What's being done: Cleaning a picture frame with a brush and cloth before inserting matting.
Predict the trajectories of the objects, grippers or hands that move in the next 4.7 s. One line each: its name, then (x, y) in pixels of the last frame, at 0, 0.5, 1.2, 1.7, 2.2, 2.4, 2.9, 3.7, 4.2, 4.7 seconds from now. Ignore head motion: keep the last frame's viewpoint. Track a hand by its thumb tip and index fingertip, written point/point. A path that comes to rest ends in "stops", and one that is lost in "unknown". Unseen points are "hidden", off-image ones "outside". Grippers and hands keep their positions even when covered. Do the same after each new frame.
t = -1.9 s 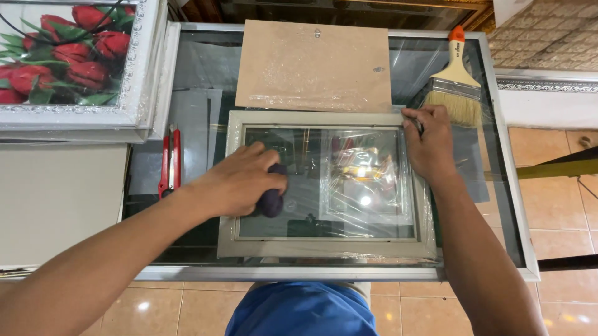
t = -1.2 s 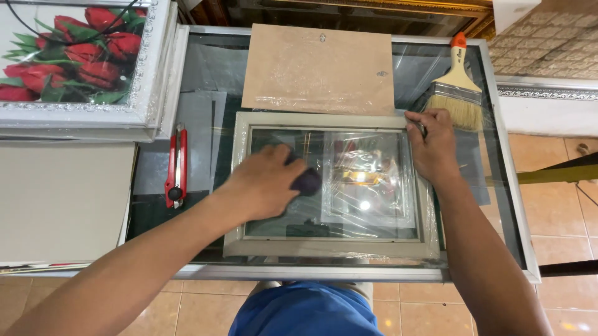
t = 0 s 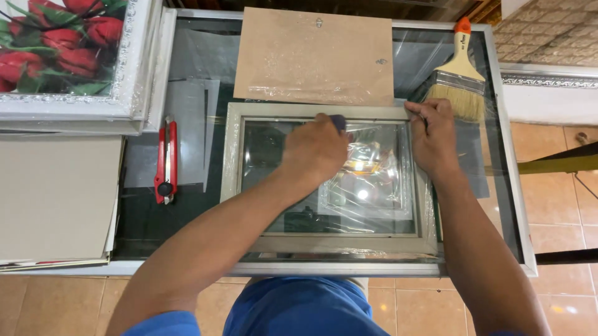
dark navy cloth: (336, 124) (414, 127) (389, 148) (416, 129) (273, 144) (305, 140) (272, 146) (316, 162) (252, 215) (269, 216)
left hand: (342, 134)/(324, 135) (399, 131)/(396, 133) (399, 143)/(386, 145) (247, 97)/(247, 85) (247, 105)/(236, 95) (250, 106)/(238, 103) stops
right hand: (415, 118)/(404, 103) (418, 118)/(405, 104) (433, 115)/(424, 90) (418, 147)/(423, 108) (268, 164)/(275, 124) (306, 155)/(309, 126) (273, 162)/(268, 134) (315, 180)/(313, 152) (260, 232)/(259, 212) (272, 235)/(268, 213)

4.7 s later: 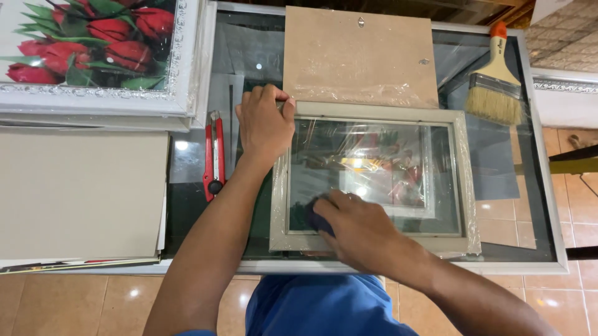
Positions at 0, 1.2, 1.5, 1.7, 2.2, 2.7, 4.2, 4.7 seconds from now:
dark navy cloth: (320, 214) (373, 175) (388, 196) (401, 187) (434, 211) (483, 144) (525, 165) (525, 165)
right hand: (325, 233)/(318, 210) (373, 183)/(374, 169) (391, 207)/(387, 191) (401, 196)/(395, 179) (430, 217)/(428, 205) (483, 144)/(499, 130) (439, 172)/(448, 147) (444, 168)/(453, 147)

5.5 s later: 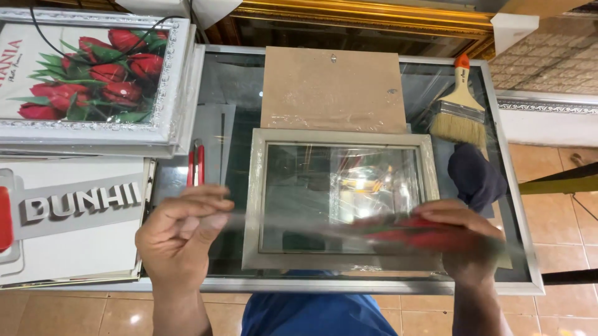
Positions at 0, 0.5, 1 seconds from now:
red tulip print sheet with plain beige back: (364, 233) (372, 242) (341, 200)
left hand: (225, 223)/(211, 212) (259, 217)/(252, 210) (281, 214)/(267, 181)
right hand: (426, 238)/(426, 218) (463, 226)/(458, 210) (409, 215)/(418, 190)

